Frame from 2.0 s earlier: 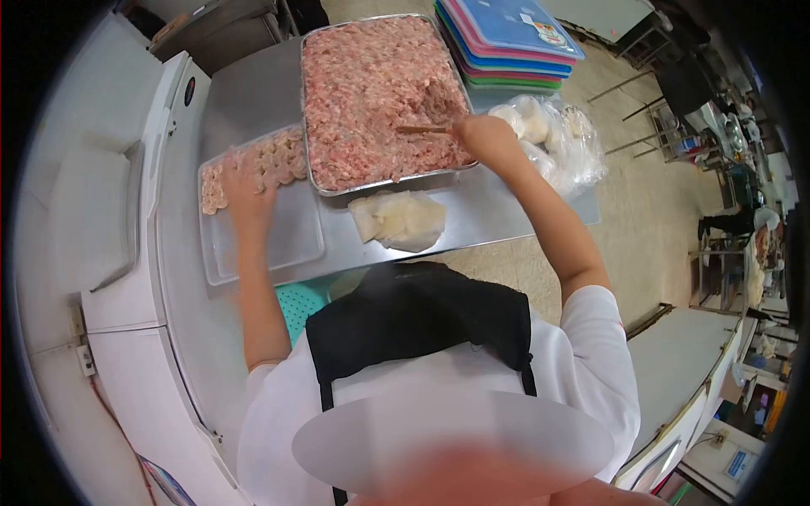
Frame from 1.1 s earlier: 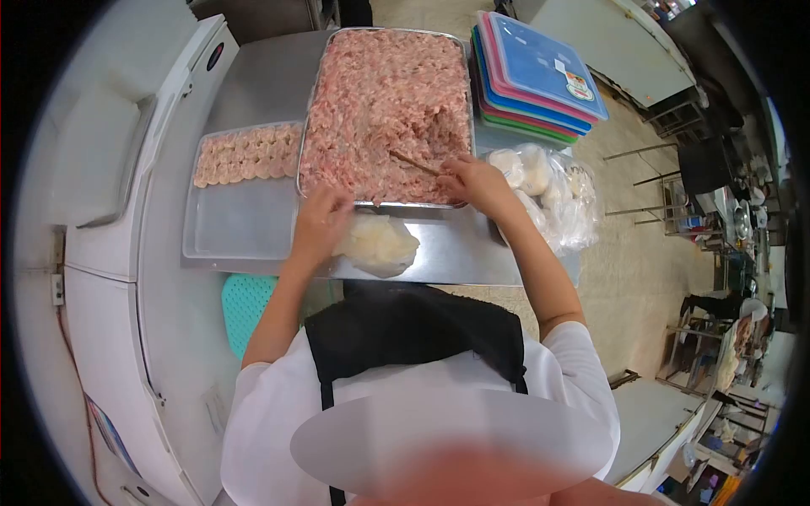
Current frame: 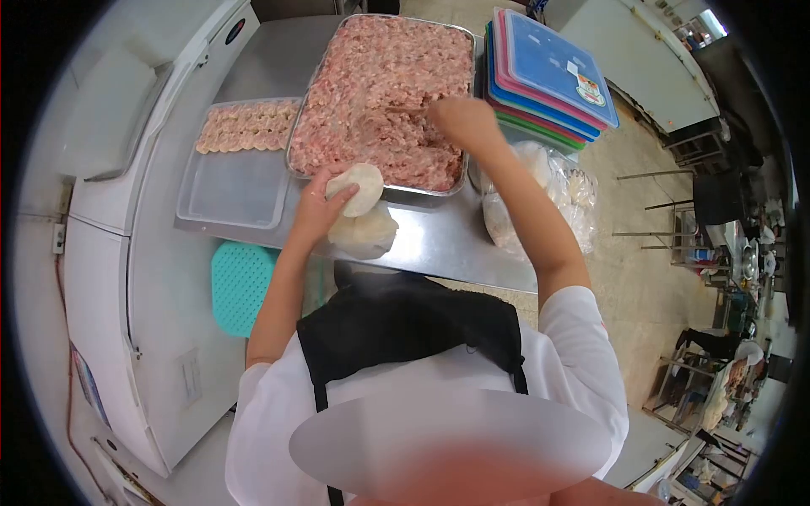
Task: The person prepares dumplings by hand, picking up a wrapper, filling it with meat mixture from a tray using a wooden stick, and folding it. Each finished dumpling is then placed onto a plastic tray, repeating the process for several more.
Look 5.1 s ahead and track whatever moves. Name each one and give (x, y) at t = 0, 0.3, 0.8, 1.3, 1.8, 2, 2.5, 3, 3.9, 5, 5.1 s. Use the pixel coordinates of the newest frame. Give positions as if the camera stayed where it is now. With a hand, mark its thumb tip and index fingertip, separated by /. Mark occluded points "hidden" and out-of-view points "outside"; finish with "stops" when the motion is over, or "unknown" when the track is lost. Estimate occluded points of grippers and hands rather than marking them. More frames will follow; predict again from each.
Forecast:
wooden spreading stick: (424, 113) (422, 121) (417, 137) (413, 153) (414, 170) stops
stack of wrappers in plastic: (362, 228) (362, 228) (362, 228) (362, 228) (362, 228) (362, 228) (362, 228) (362, 228) (362, 228) (346, 215) (351, 216)
round dumpling wrapper: (358, 188) (332, 191) (327, 177) (324, 154) (258, 197) (249, 190) (224, 193) (284, 167) (285, 175) (303, 214) (300, 203)
left hand: (352, 182)/(353, 173) (330, 168)/(336, 163) (328, 158)/(337, 158) (317, 135)/(330, 134) (271, 196)/(261, 186) (256, 191)/(248, 183) (230, 189)/(223, 189) (294, 156)/(294, 147) (291, 153)/(294, 140) (307, 221)/(314, 205) (299, 215)/(307, 200)
right hand: (440, 122)/(444, 125) (435, 122)/(437, 124) (409, 167)/(411, 165) (408, 156)/(417, 160) (452, 153)/(458, 140) (450, 141)/(460, 132) (466, 137)/(479, 124) (473, 137)/(480, 137) (462, 135)/(468, 135) (362, 224)/(375, 198) (367, 212)/(383, 190)

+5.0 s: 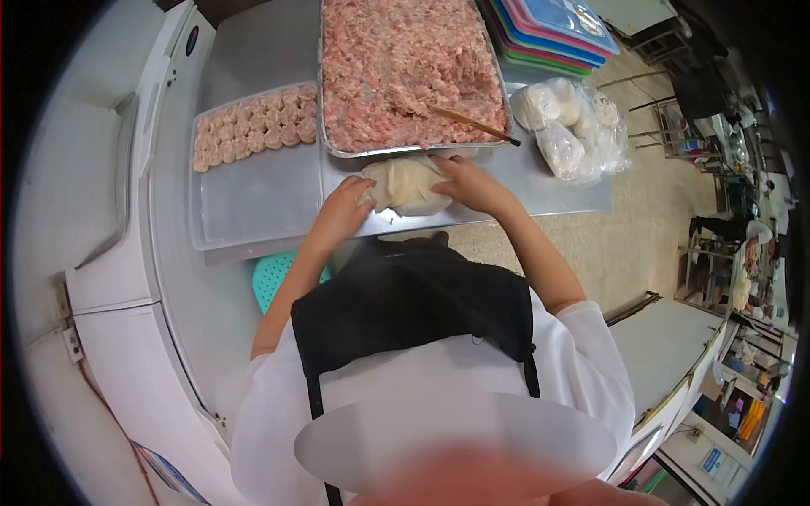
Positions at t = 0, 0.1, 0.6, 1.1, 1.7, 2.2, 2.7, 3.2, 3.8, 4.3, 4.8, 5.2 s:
wooden spreading stick: (475, 124) (475, 124) (464, 115) (470, 121) (446, 112) (424, 99) (465, 114) (494, 108) (468, 110) (421, 127) (330, 156) (403, 126)
round dumpling wrapper: (364, 197) (360, 187) (362, 137) (363, 102) (380, 95) (376, 83) (401, 96) (396, 103) (410, 118) (366, 135) (269, 168) (279, 174)
left hand: (373, 203)/(373, 184) (365, 199)/(365, 182) (353, 113)/(359, 108) (348, 95)/(350, 82) (336, 72)/(370, 63) (345, 50)/(376, 54) (423, 118)/(433, 80) (421, 123)/(401, 94) (429, 132)/(413, 112) (392, 149)/(374, 128) (299, 177)/(284, 150) (290, 185)/(276, 159)
right hand: (434, 189)/(435, 160) (448, 175)/(454, 149) (480, 122)/(475, 117) (479, 125)/(466, 117) (475, 128)/(469, 112) (466, 124)/(458, 108) (492, 130)/(482, 111) (508, 118)/(506, 108) (510, 118)/(501, 106) (467, 139)/(459, 123) (372, 163)/(365, 145) (424, 153)/(422, 141)

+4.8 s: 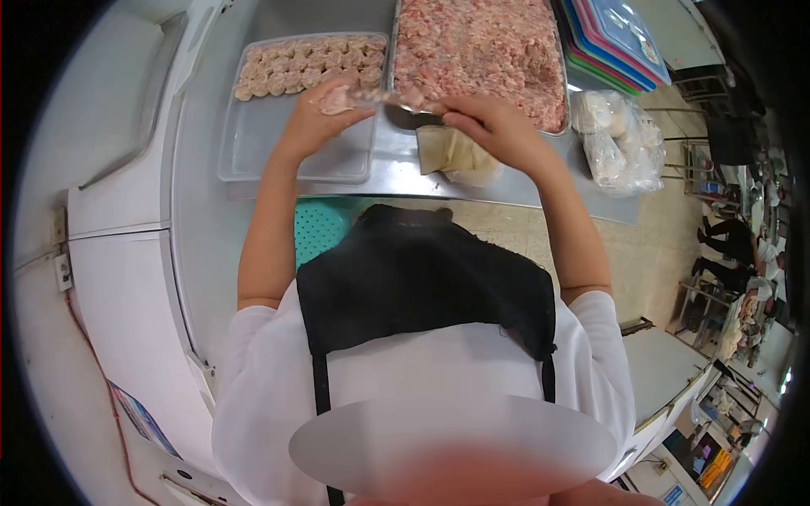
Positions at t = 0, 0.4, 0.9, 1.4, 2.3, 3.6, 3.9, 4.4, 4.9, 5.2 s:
wooden spreading stick: (408, 101) (481, 94) (534, 114) (541, 79) (533, 65) (523, 92) (526, 95) (509, 108) (520, 77) (519, 97)
round dumpling wrapper: (337, 99) (335, 114) (367, 92) stops
round dumpling wrapper: hidden hidden hidden hidden hidden hidden hidden (485, 150) (476, 111) (447, 84)
left hand: (367, 115)/(355, 86) (343, 127)/(334, 99) (358, 105)/(356, 59) (344, 99)/(337, 61) (324, 97)/(294, 74) (490, 160)/(499, 146) (490, 170)/(497, 154) (481, 161)/(488, 147) (462, 104)/(473, 86) (423, 81)/(427, 68)
right hand: (453, 118)/(445, 100) (498, 123)/(494, 113) (543, 150)/(537, 139) (566, 91)/(567, 94) (563, 76)/(565, 80) (528, 101)/(535, 105) (542, 101)/(547, 110) (519, 110)/(520, 116) (534, 87)/(537, 86) (530, 101)/(532, 109)

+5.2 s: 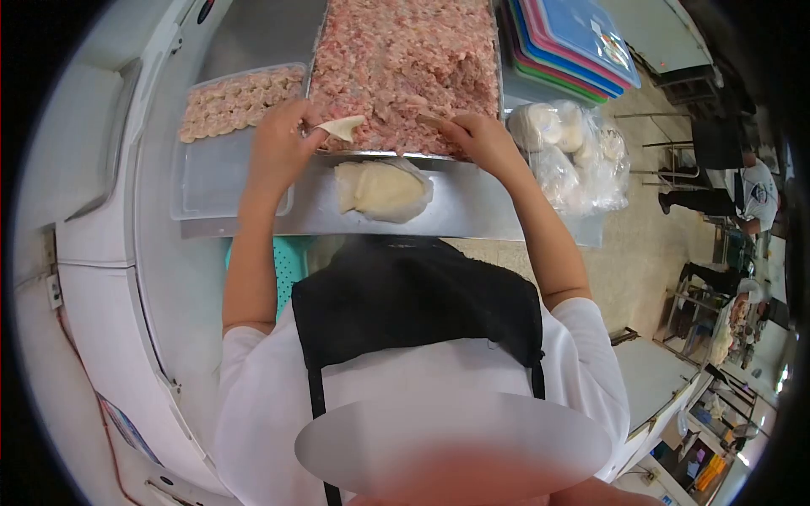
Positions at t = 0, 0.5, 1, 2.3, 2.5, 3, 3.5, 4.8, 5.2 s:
wooden spreading stick: (437, 123) (458, 97) (423, 108) (455, 126) (460, 126) (494, 99) (442, 123) (434, 125) (458, 110)
round dumpling wrapper: (340, 126) (374, 96) (379, 91) (390, 106) (396, 116) (390, 110) (391, 112) (268, 133) (268, 136)
left hand: (314, 128)/(318, 113) (368, 97)/(368, 90) (348, 68)/(374, 61) (416, 130)/(418, 101) (410, 130)/(409, 109) (420, 124)/(404, 73) (413, 131)/(399, 106) (274, 140)/(257, 105) (355, 184)/(356, 161)
right hand: (447, 126)/(454, 134) (470, 100)/(455, 112) (436, 123)/(433, 109) (475, 145)/(460, 136) (474, 133)/(462, 115) (521, 118)/(516, 108) (482, 140)/(479, 122) (453, 171)/(442, 176) (484, 121)/(489, 126)

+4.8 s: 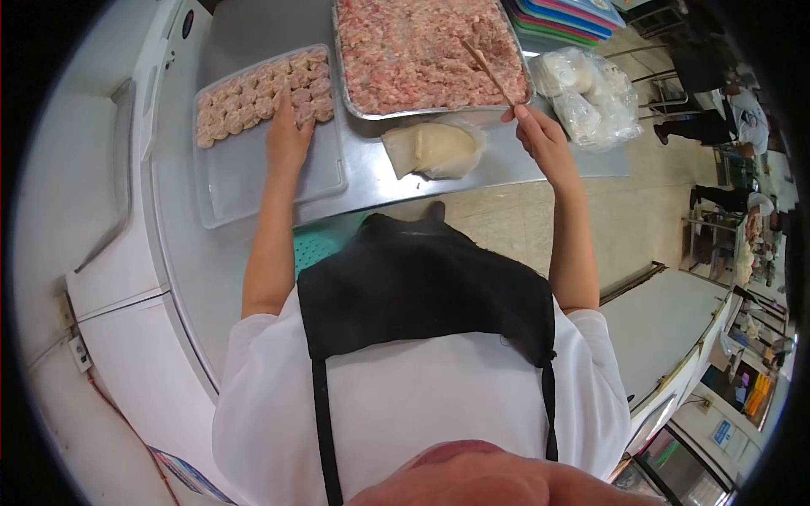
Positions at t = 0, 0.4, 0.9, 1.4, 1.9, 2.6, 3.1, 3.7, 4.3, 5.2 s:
wooden spreading stick: (490, 73) (490, 65) (479, 74) (496, 79) (490, 97) (473, 72) (496, 61) (477, 59) (507, 37) (503, 72)
round dumpling wrapper: hidden hidden hidden hidden hidden (465, 134) (436, 60) (445, 37) (504, 25) (486, 66)
left hand: (312, 119)/(288, 86) (419, 140)/(416, 118) (452, 152)/(451, 129) (439, 150)/(434, 141) (464, 99)/(458, 92) (444, 143)/(440, 135) (410, 45)/(414, 40) (376, 21)/(418, 21) (489, 38)/outside (481, 83)/(467, 66)
right hand: (518, 110)/(503, 119) (516, 71)/(519, 76) (493, 73)/(497, 77) (509, 83)/(518, 87) (511, 97)/(514, 102) (490, 73)/(500, 83) (511, 67)/(491, 75) (512, 77)/(503, 63) (546, 57)/(529, 57) (526, 80)/(509, 72)

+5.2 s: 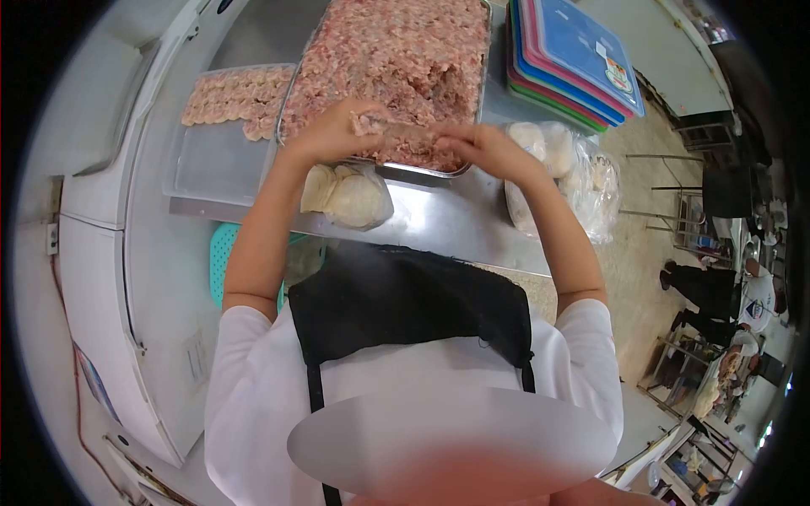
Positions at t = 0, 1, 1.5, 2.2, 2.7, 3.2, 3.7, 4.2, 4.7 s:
wooden spreading stick: (420, 132) (413, 105) (413, 126) (254, 150) (354, 145) (396, 145) (439, 116) (426, 109) (436, 117)
round dumpling wrapper: (368, 124) (359, 99) (336, 115) (228, 140) (218, 140) (241, 126) stops
left hand: (384, 141)/(382, 119) (381, 116)/(370, 94) (361, 139)/(364, 95) (250, 159)/(255, 126) (223, 151)/(218, 131) (246, 130)/(235, 99) (280, 169)/(280, 146) (348, 198)/(349, 187) (348, 189)/(350, 184)
right hand: (442, 145)/(433, 133) (447, 134)/(444, 113) (446, 152)/(444, 135) (284, 171)/(293, 151) (359, 186)/(365, 174) (398, 192)/(404, 180) (472, 131)/(478, 130) (443, 113)/(457, 121) (451, 125)/(457, 128)

